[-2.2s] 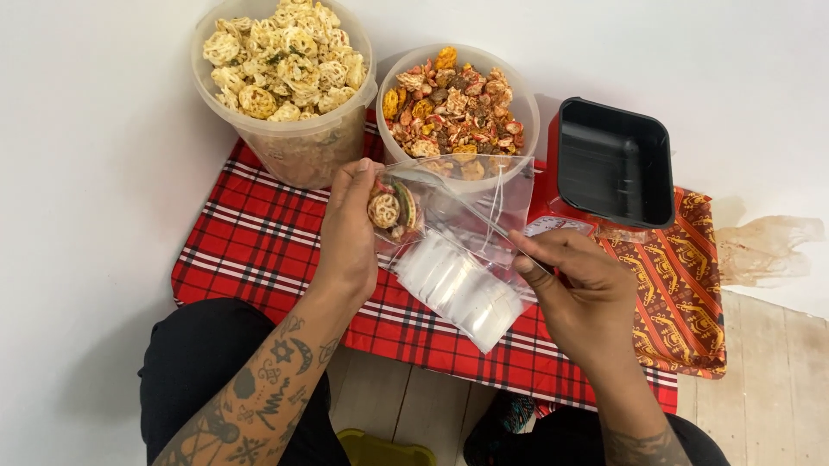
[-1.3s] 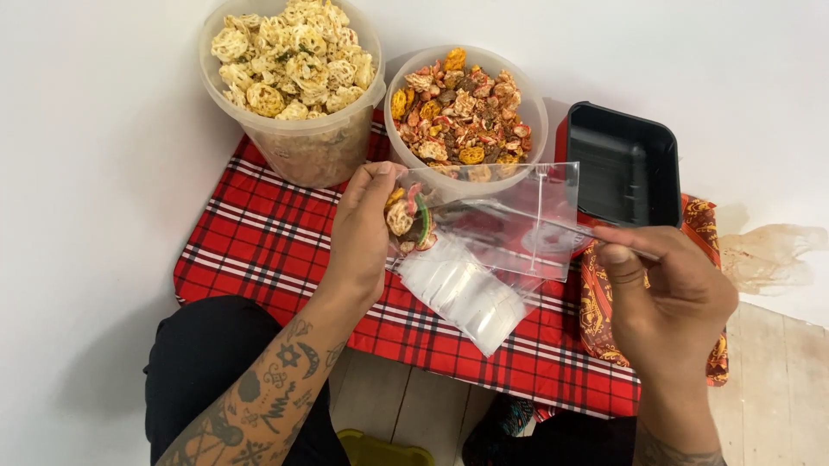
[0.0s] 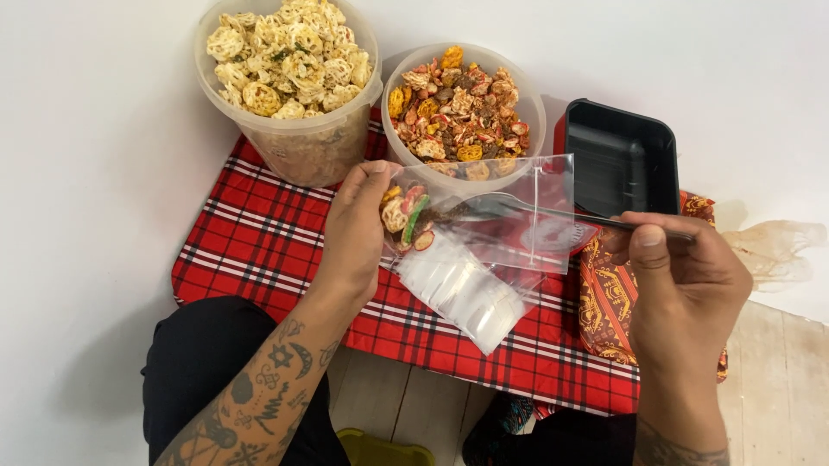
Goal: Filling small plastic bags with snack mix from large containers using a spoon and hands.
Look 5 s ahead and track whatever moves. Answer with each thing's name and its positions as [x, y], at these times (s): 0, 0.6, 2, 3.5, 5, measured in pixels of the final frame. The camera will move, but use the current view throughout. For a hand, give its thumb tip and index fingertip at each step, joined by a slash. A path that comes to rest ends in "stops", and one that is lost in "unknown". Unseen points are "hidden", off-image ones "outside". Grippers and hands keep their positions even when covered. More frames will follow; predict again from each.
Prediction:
small clear zip bag with snack mix: [477, 214] [474, 239] [355, 182] [381, 181] [417, 208]
metal spoon: [570, 216] [538, 236] [496, 135] [509, 118] [560, 166]
left hand: [382, 174]/[401, 176] [507, 299]/[468, 187] [381, 212]/[323, 138] [395, 220]/[352, 133] [408, 241]/[398, 159]
right hand: [633, 227]/[632, 222] [600, 230]/[594, 219] [525, 125]/[520, 114] [559, 106]/[546, 104] [625, 147]/[605, 141]

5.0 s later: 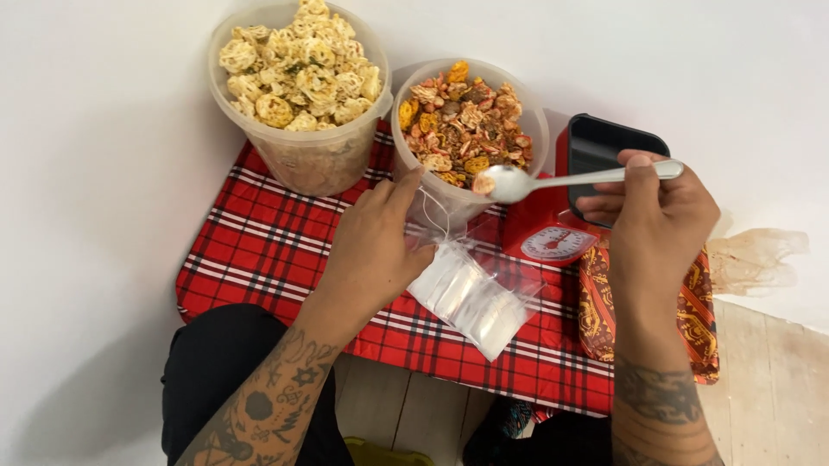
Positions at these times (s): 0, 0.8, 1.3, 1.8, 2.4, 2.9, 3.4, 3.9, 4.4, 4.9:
small clear zip bag with snack mix: [435, 217] [479, 248] [496, 244] [510, 235] [488, 242] [502, 223] [490, 217] [484, 229] stops
metal spoon: [578, 179] [539, 248] [513, 249] [561, 235] [528, 253] [561, 226] [548, 222] [523, 236] stops
left hand: [426, 250]/[417, 170] [476, 301]/[483, 212] [493, 285]/[507, 203] [416, 183]/[441, 190] [407, 194]/[430, 206] [413, 195]/[436, 199] [402, 188]/[424, 193] [416, 187]/[429, 187] [393, 186]/[424, 194] [400, 189]/[425, 197]
right hand: [642, 162]/[621, 155] [576, 235]/[566, 229] [536, 247]/[521, 232] [620, 238]/[608, 223] [576, 267]/[572, 250] [602, 245]/[614, 232] [594, 244]/[599, 230] [561, 277]/[554, 251] [581, 265]/[574, 249] [581, 260]/[562, 246]

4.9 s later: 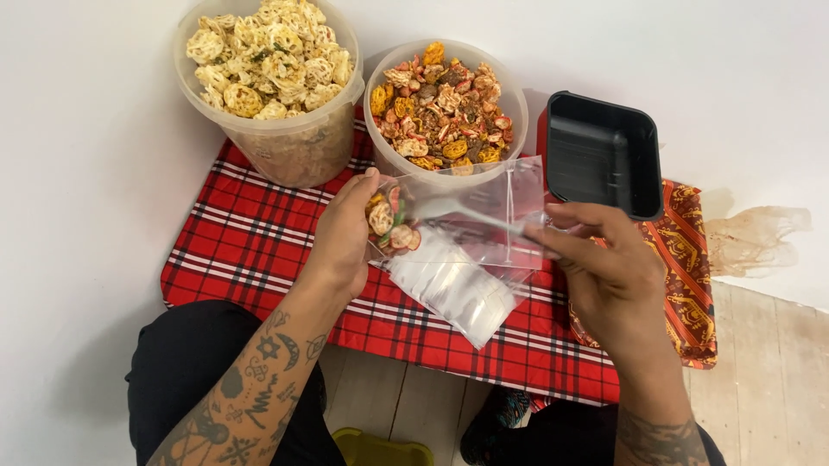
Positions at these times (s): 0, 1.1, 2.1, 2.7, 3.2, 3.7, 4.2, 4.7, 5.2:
small clear zip bag with snack mix: [453, 215] [460, 220] [457, 217] [459, 216] [458, 213] [455, 213] [455, 214] [457, 216] [427, 220]
left hand: [370, 178]/[397, 186] [372, 176]/[400, 187] [367, 171]/[391, 178] [368, 172]/[393, 179] [363, 170]/[392, 182] [364, 170]/[388, 177] [358, 167]/[392, 173] [472, 312]/[449, 171] [421, 253]/[416, 183]
right hand: [554, 246]/[532, 232] [545, 264]/[529, 242] [555, 252]/[551, 239] [545, 253]/[541, 233] [553, 249]/[551, 232] [538, 250]/[533, 233] [540, 248]/[535, 229] [523, 257]/[515, 238] [555, 251]/[548, 230]

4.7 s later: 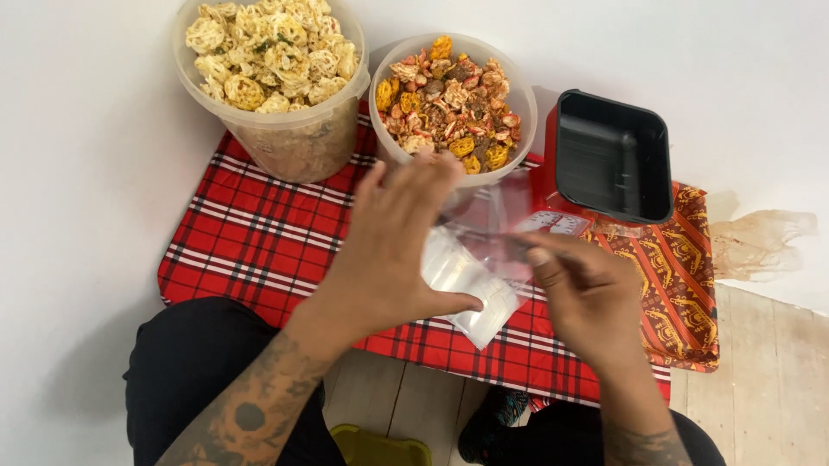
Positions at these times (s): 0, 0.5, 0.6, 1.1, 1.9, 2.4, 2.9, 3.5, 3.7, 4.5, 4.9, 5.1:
small clear zip bag with snack mix: [466, 214] [434, 217] [432, 215] [396, 191] [382, 174] [379, 174] [382, 173] [427, 210] [446, 227] [453, 239] [464, 242] [469, 253]
metal spoon: [499, 236] [520, 227] [533, 225] [581, 201] [497, 111] [524, 111] [527, 125] [603, 169] [604, 204] [556, 227] [523, 240] [524, 253]
left hand: [478, 312]/[459, 168] [427, 250]/[423, 179] [421, 248]/[419, 178] [394, 232]/[375, 155] [386, 218]/[358, 144] [386, 220]/[353, 138] [387, 224]/[364, 147] [420, 250]/[403, 179] [437, 265]/[424, 201] [446, 279]/[446, 204] [472, 288]/[461, 202] [492, 300]/[486, 218]
right hand: [532, 257]/[525, 237] [566, 252]/[559, 230] [577, 248]/[572, 226] [642, 207]/[622, 197] [509, 98]/[507, 109] [560, 87]/[532, 104] [567, 102]/[543, 118] [660, 152]/[619, 159] [667, 189]/[625, 193] [607, 206]/[567, 214] [567, 227]/[540, 226] [562, 251]/[544, 245]

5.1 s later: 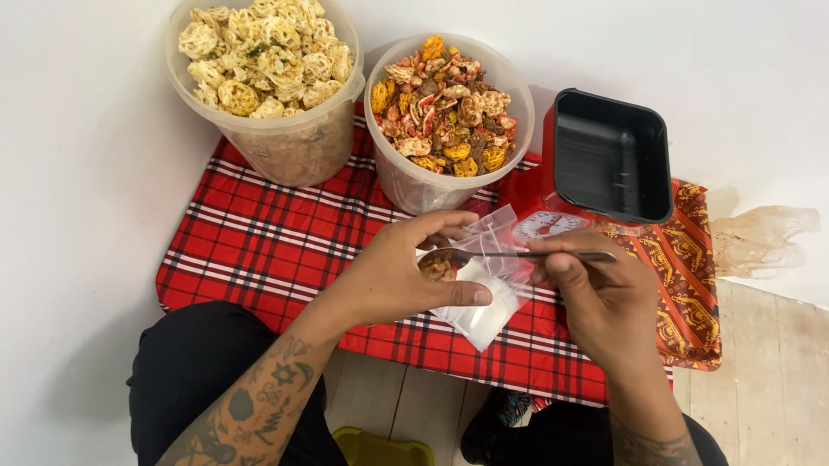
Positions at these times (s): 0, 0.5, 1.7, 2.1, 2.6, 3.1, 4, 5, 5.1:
small clear zip bag with snack mix: [460, 256] [448, 286] [482, 231] [485, 234] [485, 240] [478, 249] [469, 237] [489, 220] [489, 221]
metal spoon: [516, 255] [552, 271] [572, 240] [538, 231] [532, 237] [515, 252] [509, 239] [561, 228] [562, 230]
left hand: [483, 304]/[477, 221] [475, 302]/[490, 253] [401, 192]/[421, 207] [392, 191]/[420, 205] [391, 190]/[419, 204] [391, 189]/[417, 207] [383, 181]/[398, 201] [436, 255]/[418, 170] [435, 256]/[417, 171]
right hand: [554, 253]/[535, 247] [583, 268]/[580, 267] [609, 258]/[605, 245] [570, 246]/[584, 223] [568, 255]/[578, 239] [551, 269]/[551, 258] [536, 253]/[538, 242] [593, 249]/[603, 236] [594, 249]/[604, 240]

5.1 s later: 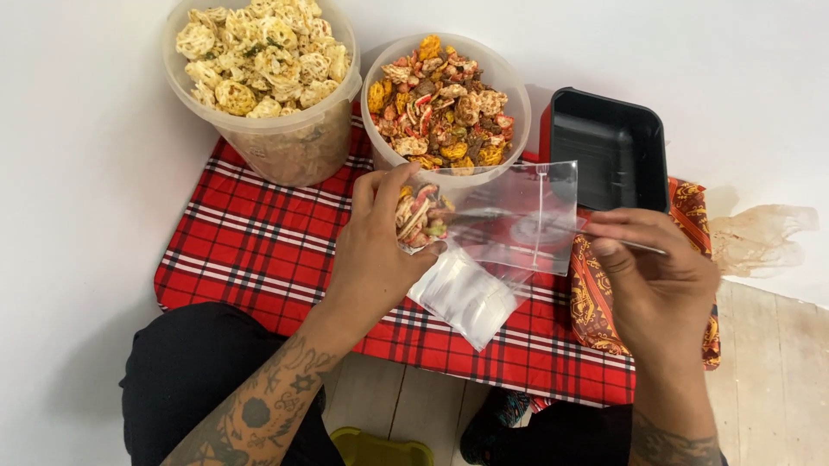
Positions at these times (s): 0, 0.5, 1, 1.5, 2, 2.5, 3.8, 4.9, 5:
small clear zip bag with snack mix: [486, 216] [487, 223] [490, 228] [486, 234] [479, 233] [420, 177] [484, 225] [676, 153] [676, 163]
metal spoon: [560, 225] [531, 234] [525, 235] [520, 234] [532, 237] [609, 185] hidden hidden hidden
left hand: [432, 252]/[413, 166] [441, 264]/[417, 165] [438, 262]/[420, 168] [454, 276]/[418, 172] [442, 262]/[435, 199] [382, 224]/[363, 172] [476, 271]/[450, 209] [675, 174]/[645, 139] [653, 188]/[645, 159]
right hand: [592, 244]/[602, 234] [567, 253]/[574, 240] [572, 252]/[584, 242] [559, 254]/[567, 239] [566, 243]/[562, 238] [658, 195]/[652, 191] [543, 244]/[540, 230] [663, 217]/[658, 193] [661, 211]/[661, 188]

